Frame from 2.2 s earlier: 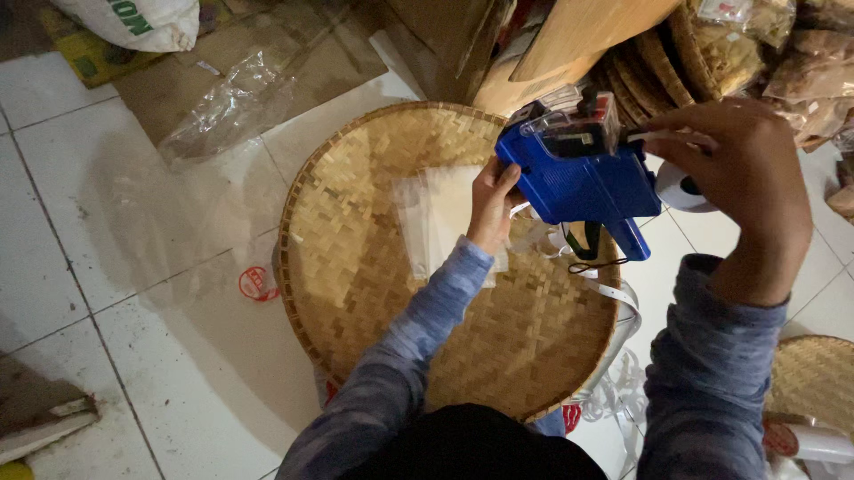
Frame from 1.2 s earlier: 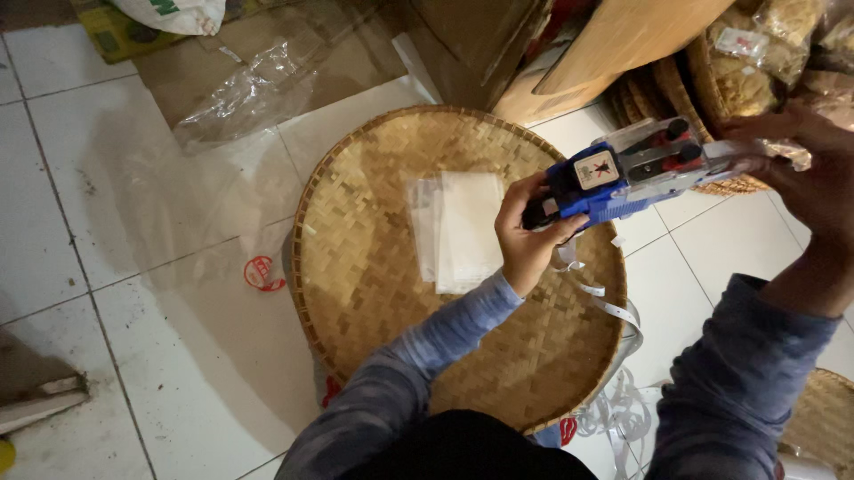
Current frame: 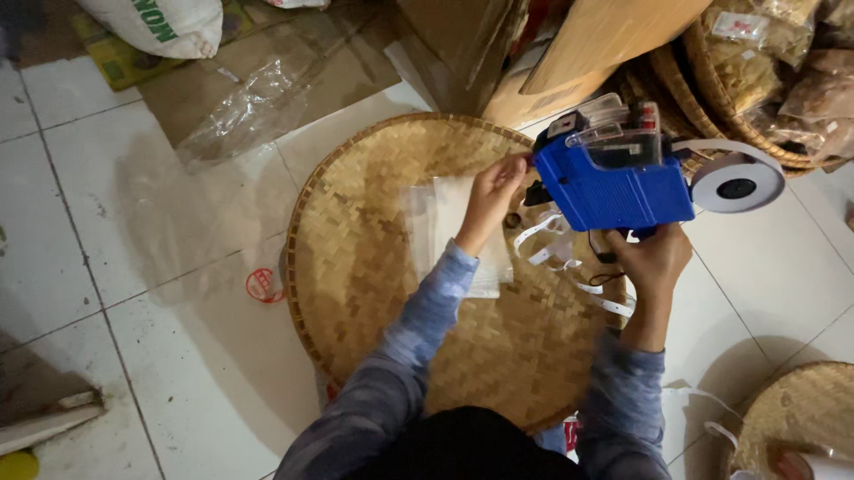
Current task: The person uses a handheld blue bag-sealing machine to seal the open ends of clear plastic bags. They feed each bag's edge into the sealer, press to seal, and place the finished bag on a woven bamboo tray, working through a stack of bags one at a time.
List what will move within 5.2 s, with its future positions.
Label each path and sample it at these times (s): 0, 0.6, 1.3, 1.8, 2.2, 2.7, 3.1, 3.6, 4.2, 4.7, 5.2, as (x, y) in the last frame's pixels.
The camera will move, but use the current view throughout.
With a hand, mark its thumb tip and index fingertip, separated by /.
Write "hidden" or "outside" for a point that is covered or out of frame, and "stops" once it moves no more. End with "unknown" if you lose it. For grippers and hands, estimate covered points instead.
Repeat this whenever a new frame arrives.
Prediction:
blue handheld label gun: (611, 176) (616, 178) (599, 186) (597, 187) (600, 188) (605, 184) (608, 188) (618, 184) (736, 177) (742, 184) (741, 190)
white label roll: (737, 184) (750, 184) (753, 182) (740, 185) (710, 172) (702, 177) (702, 188) (709, 174) hidden hidden hidden
left hand: (523, 164)/(530, 156) (542, 180)/(530, 136) (541, 206)/(521, 152) (536, 209)/(516, 151) (540, 213)/(521, 153) (542, 209)/(520, 152) (540, 212)/(520, 149) (546, 205)/(528, 150) (545, 270)/(558, 176) (583, 249)/(574, 231) (580, 248)/(572, 243)
right hand: (607, 226)/(640, 215) (609, 224)/(649, 213) (732, 215)/(821, 170) (779, 184)/(807, 154) (701, 178)/(781, 132) (644, 235)/(784, 161) (642, 248)/(809, 157) (642, 246)/(672, 228) (715, 251)/(727, 231) (704, 265)/(713, 238) (700, 270)/(709, 241)

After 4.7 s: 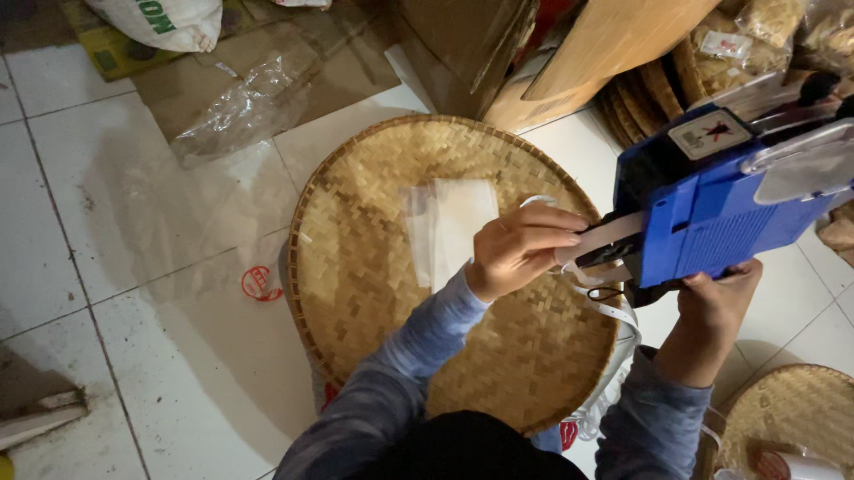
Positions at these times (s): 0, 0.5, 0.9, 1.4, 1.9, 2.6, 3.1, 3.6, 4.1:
blue handheld label gun: (727, 193) (727, 199) (725, 203) (711, 217) (697, 236) (690, 245) (689, 251) (687, 255) (669, 252)
left hand: (581, 251)/(573, 233) (578, 251)/(571, 246) (566, 251)/(558, 252) (572, 255)/(567, 251) (570, 263)/(569, 255) (570, 263)/(577, 261) (566, 274)/(552, 280) (574, 283)/(571, 283) (572, 276)/(578, 278)
right hand: (692, 270)/(700, 244) (688, 274)/(696, 247) (683, 278)/(692, 252) (673, 285)/(685, 258) (669, 295)/(677, 273) (663, 296)/(678, 262) (657, 300)/(690, 247) (654, 303)/(686, 237) (638, 305)/(669, 243)

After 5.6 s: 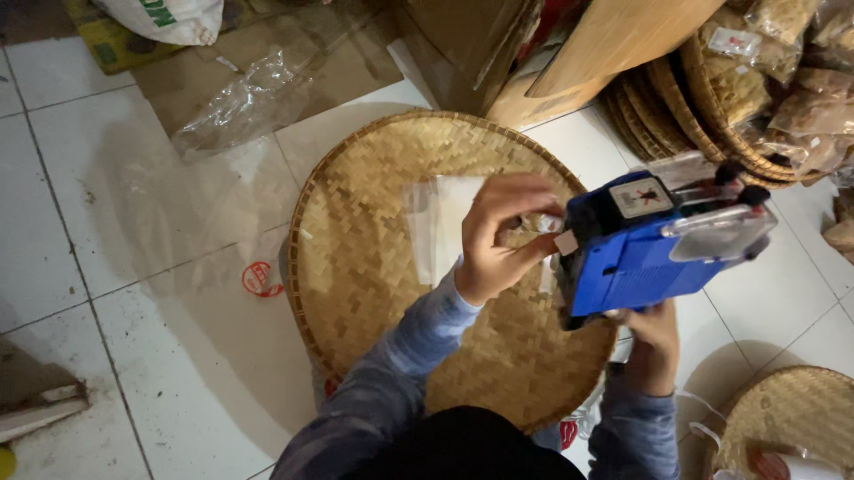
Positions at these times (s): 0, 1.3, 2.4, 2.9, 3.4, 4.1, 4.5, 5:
blue handheld label gun: (654, 243) (654, 289) (670, 287) (682, 306) (593, 220) (556, 227) (546, 223) (557, 216)
white label roll: hidden hidden hidden hidden (662, 257) (609, 257) (598, 252) (608, 248)
left hand: (567, 236)/(544, 195) (591, 260)/(595, 264) (587, 259)/(595, 274) (572, 238)/(585, 241) (507, 169)/(515, 169) (514, 182)/(515, 188) (495, 174)/(494, 178) (451, 194)/(440, 198)
right hand: (612, 310)/(625, 269) (577, 314)/(562, 282) (580, 313)/(580, 276) (623, 309)/(644, 266) (577, 257)/(601, 222) (543, 253)/(552, 235) (543, 249)/(554, 235) (544, 246)/(562, 226)

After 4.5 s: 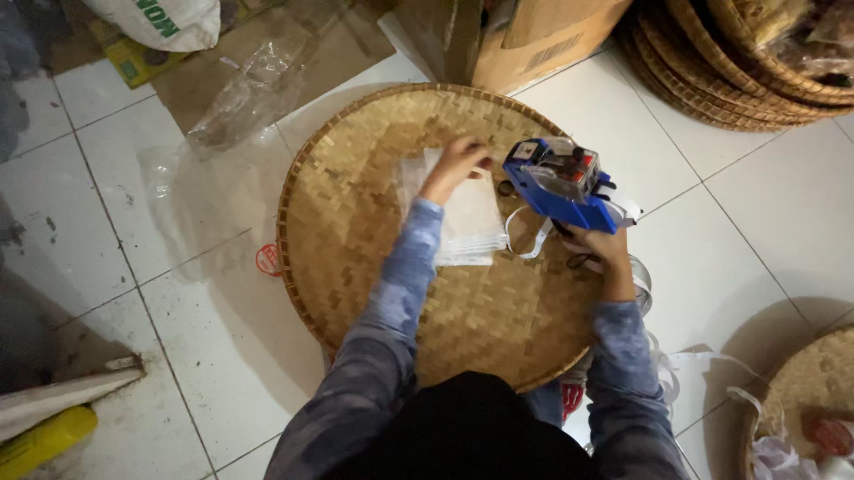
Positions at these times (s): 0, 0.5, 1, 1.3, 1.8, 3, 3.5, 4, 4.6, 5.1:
blue handheld label gun: (563, 184) (574, 176) (578, 175) (577, 177) (574, 176) (598, 169) (624, 178) (663, 177) (699, 196) (714, 197)
white label roll: (622, 211) (632, 205) (635, 203) (634, 202) (632, 202) (649, 206) (667, 229) (710, 200) (758, 220) (774, 223)
round woven bamboo tray: (446, 244) (446, 244) (446, 244) (446, 244) (446, 244) (446, 244) (444, 222) (459, 225) (478, 240) (489, 244)
left hand: (499, 137)/(500, 142) (461, 164)/(451, 169) (465, 167)/(446, 176) (466, 174)/(443, 175) (465, 177)/(439, 163) (446, 153)/(407, 132) (478, 153)/(437, 132) (492, 155)/(453, 133) (517, 159)/(480, 141) (523, 161)/(491, 139)
right hand: (561, 213)/(573, 197) (562, 209)/(581, 186) (565, 211)/(583, 189) (563, 211)/(583, 189) (561, 209)/(584, 185) (578, 202)/(606, 184) (596, 207)/(626, 198) (627, 217)/(642, 208) (654, 239)/(678, 237) (667, 244)/(693, 233)

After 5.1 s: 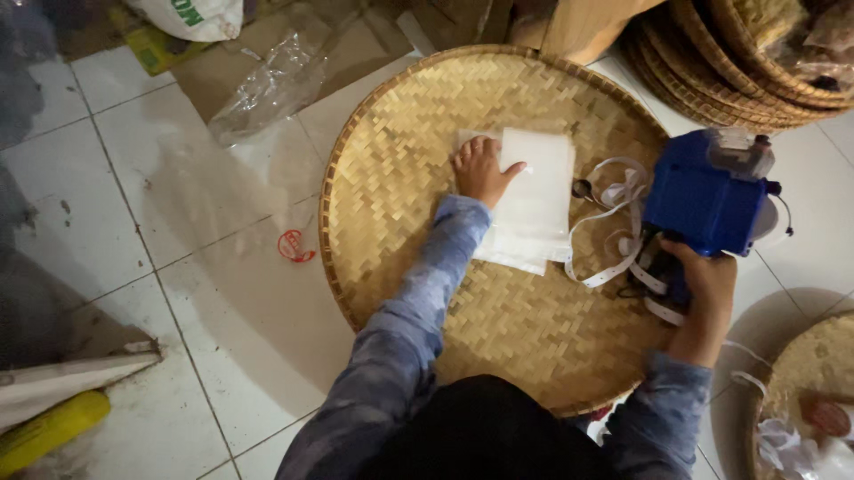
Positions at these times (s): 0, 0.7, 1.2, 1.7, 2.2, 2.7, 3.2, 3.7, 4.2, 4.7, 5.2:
blue handheld label gun: (710, 195) (730, 189) (816, 170) (710, 173) (755, 199) (645, 171) (570, 160) (567, 166) (625, 177) (633, 201) (643, 207)
white label roll: (766, 219) (786, 216) (775, 208) (763, 199) (781, 275) (709, 196) (614, 163) (590, 159) (684, 180) (707, 222) hidden
round woven bamboo tray: (507, 232) (526, 227) (568, 254) (518, 223) stops
clear plastic bag: (534, 192) (554, 195) (556, 200) (538, 191) (556, 233) stops
left hand: (533, 158)/(501, 136) (530, 169)/(507, 166) (539, 159)/(515, 157) (507, 162)/(497, 172) (553, 175)/(520, 146) (483, 149)/(462, 159) (483, 143)/(474, 145) (476, 140)/(474, 143) (511, 168)/(501, 171) (549, 169)/(567, 181) (577, 195)/(579, 203)
right hand: (666, 240)/(689, 229) (679, 224)/(715, 215) (764, 227)/(810, 210) (663, 213)/(692, 209) (688, 230)/(728, 219) (660, 214)/(674, 194) (603, 192)/(606, 164) (608, 194)/(620, 174) (655, 217)/(656, 180) (611, 240)/(620, 208) (604, 255)/(605, 209)

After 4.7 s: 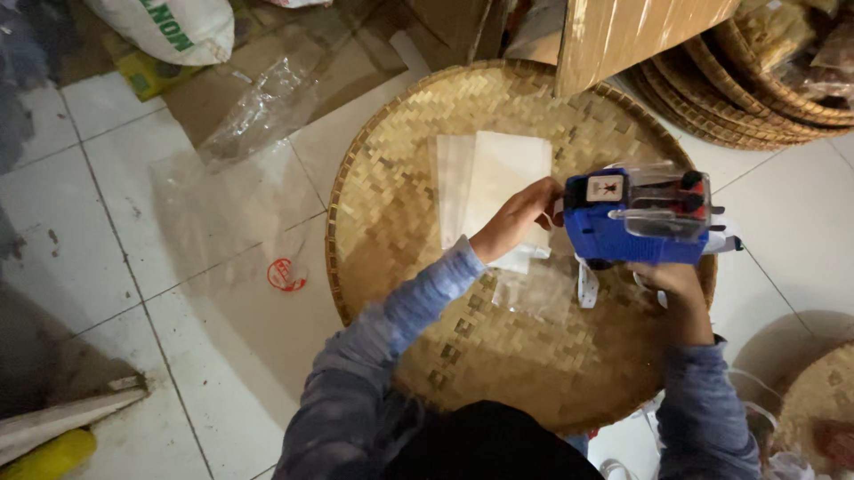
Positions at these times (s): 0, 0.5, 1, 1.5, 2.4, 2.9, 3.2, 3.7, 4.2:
blue handheld label gun: (638, 219) (648, 227) (650, 227) (653, 227) (662, 240) (652, 232) (655, 233) (658, 230) (647, 234)
left hand: (549, 191)/(568, 202) (577, 218)/(580, 225) (575, 227)/(578, 236) (570, 231)/(579, 242) (530, 195)/(524, 192) (499, 170)/(490, 168) (499, 159)/(491, 157) (521, 211)/(512, 207) (507, 213)/(477, 158)
right hand: (615, 258)/(624, 225) (608, 276)/(608, 228) (606, 280)/(605, 238) (603, 283)/(598, 253) (620, 276)/(635, 230) (612, 270)/(628, 223) (612, 270)/(631, 229) (618, 267)/(636, 225) (613, 270)/(628, 231)

